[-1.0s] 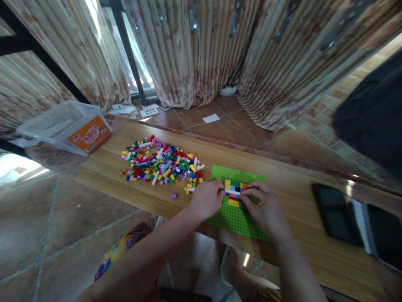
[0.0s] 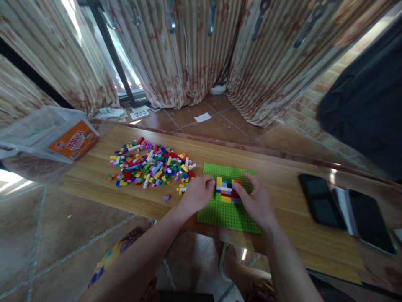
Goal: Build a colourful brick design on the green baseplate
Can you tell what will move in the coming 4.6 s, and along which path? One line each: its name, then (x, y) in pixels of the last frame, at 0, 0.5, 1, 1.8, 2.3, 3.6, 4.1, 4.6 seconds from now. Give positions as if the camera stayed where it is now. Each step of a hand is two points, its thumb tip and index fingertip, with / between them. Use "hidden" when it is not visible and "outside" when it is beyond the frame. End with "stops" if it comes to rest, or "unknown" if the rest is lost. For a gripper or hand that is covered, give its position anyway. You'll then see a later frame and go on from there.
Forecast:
small yellow brick: hidden hidden hidden hidden hidden (195, 165) (219, 183) (236, 188)
left hand: (212, 181)/(214, 190) (219, 184)/(217, 184) (219, 184)/(217, 185) (176, 188)/(183, 189) (184, 192)/(187, 192) (194, 172)/(196, 178) (219, 181)/(221, 184) (217, 185)/(220, 185)
right hand: (236, 183)/(241, 174) (230, 185)/(235, 176) (229, 186)/(233, 177) (245, 178)/(242, 177) (237, 178)/(235, 178) (252, 175)/(247, 175) (221, 187)/(219, 182) (239, 188)/(236, 188)

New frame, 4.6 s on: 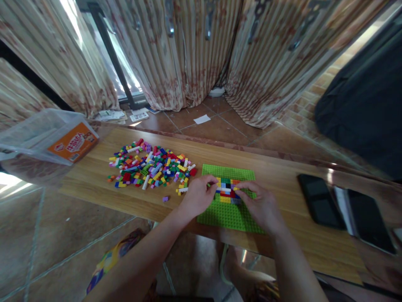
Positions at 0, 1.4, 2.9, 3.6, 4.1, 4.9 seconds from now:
left hand: (216, 186)/(219, 185) (216, 188)/(219, 187) (228, 202)/(232, 189) (227, 201)/(231, 189) (227, 205)/(229, 186) (189, 171)/(190, 160)
right hand: (238, 189)/(235, 189) (236, 188)/(235, 184) (236, 188)/(235, 183) (236, 188)/(233, 183) (239, 187)/(236, 178) (232, 190)/(233, 181)

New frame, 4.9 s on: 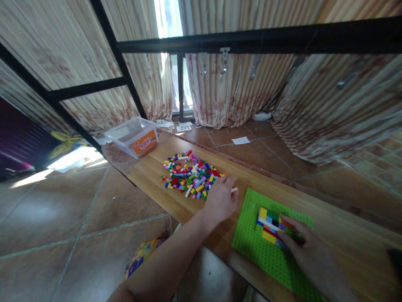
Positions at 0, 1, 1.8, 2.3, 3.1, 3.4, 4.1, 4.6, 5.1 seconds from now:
left hand: (234, 191)/(236, 181) (208, 175)/(209, 174) (207, 164)/(207, 160) (271, 211)/(271, 213) (249, 209)/(252, 212) (253, 216)/(256, 217) (256, 217)/(261, 219) (264, 218)/(260, 219) (261, 218)/(258, 219)
right hand: (280, 229)/(279, 219) (280, 227)/(281, 221) (290, 224)/(287, 217) (281, 228)/(280, 215) (269, 228)/(264, 224) (269, 227)/(266, 222) (272, 228)/(269, 228) stops

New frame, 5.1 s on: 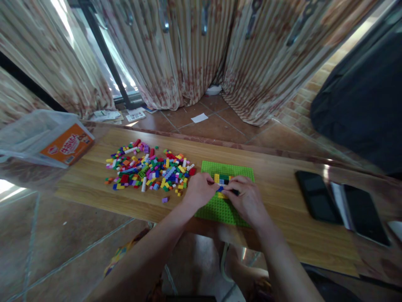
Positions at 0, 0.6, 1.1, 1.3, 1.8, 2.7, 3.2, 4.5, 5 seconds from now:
short white brick: (176, 194) (176, 194) (176, 194) (176, 194) (178, 195) (186, 190) stops
long light blue brick: (170, 173) (170, 173) (170, 173) (170, 173) (170, 173) (180, 168) (209, 191) (221, 194) (205, 195)
left hand: (217, 185)/(215, 187) (202, 172)/(203, 181) (182, 162)/(185, 169) (177, 160)/(180, 166) (148, 161)/(152, 162) (177, 170)/(174, 181) (202, 191)/(203, 196) (215, 189)/(213, 194) (192, 173)/(193, 181)
right hand: (223, 191)/(223, 193) (250, 176)/(247, 178) (215, 189)/(213, 190) (199, 195)/(196, 196) (189, 196)/(185, 196) (193, 189)/(188, 187) (207, 194)/(204, 192) (223, 193)/(223, 196) (209, 198)/(209, 201)

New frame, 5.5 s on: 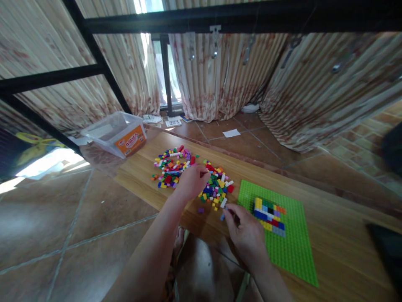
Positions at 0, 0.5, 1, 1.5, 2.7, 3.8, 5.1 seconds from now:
dark green brick: hidden hidden hidden hidden hidden (226, 194) (217, 204)
small orange brick: hidden hidden hidden hidden hidden (219, 196) (228, 192)
small red brick: hidden hidden hidden hidden (185, 180) hidden (226, 188)
left hand: (207, 174)/(207, 181) (200, 176)/(201, 179) (169, 176)/(174, 171) (172, 178)/(174, 174) (184, 186)/(187, 183) (228, 190)/(225, 195) (228, 194)/(228, 188)
right hand: (228, 211)/(225, 207) (233, 194)/(232, 189) (228, 196)/(228, 193) (229, 196)/(228, 193) (230, 196)/(228, 194) (223, 199)/(223, 189) (225, 196)/(225, 187)

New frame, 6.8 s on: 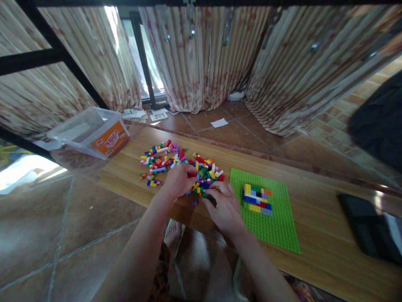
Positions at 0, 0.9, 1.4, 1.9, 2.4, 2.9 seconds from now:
dark green brick: (207, 195) (249, 193) (265, 208) (260, 205) stops
left hand: (195, 178)/(198, 175) (201, 170)/(203, 167) (242, 198)/(246, 194) (248, 205)/(253, 198) (254, 209)/(251, 198) (255, 208)/(251, 197)
right hand: (205, 198)/(203, 194) (252, 193)/(247, 186) (267, 206)/(261, 199) (262, 203)/(258, 200) (261, 202)/(258, 201) (259, 201)/(259, 205)

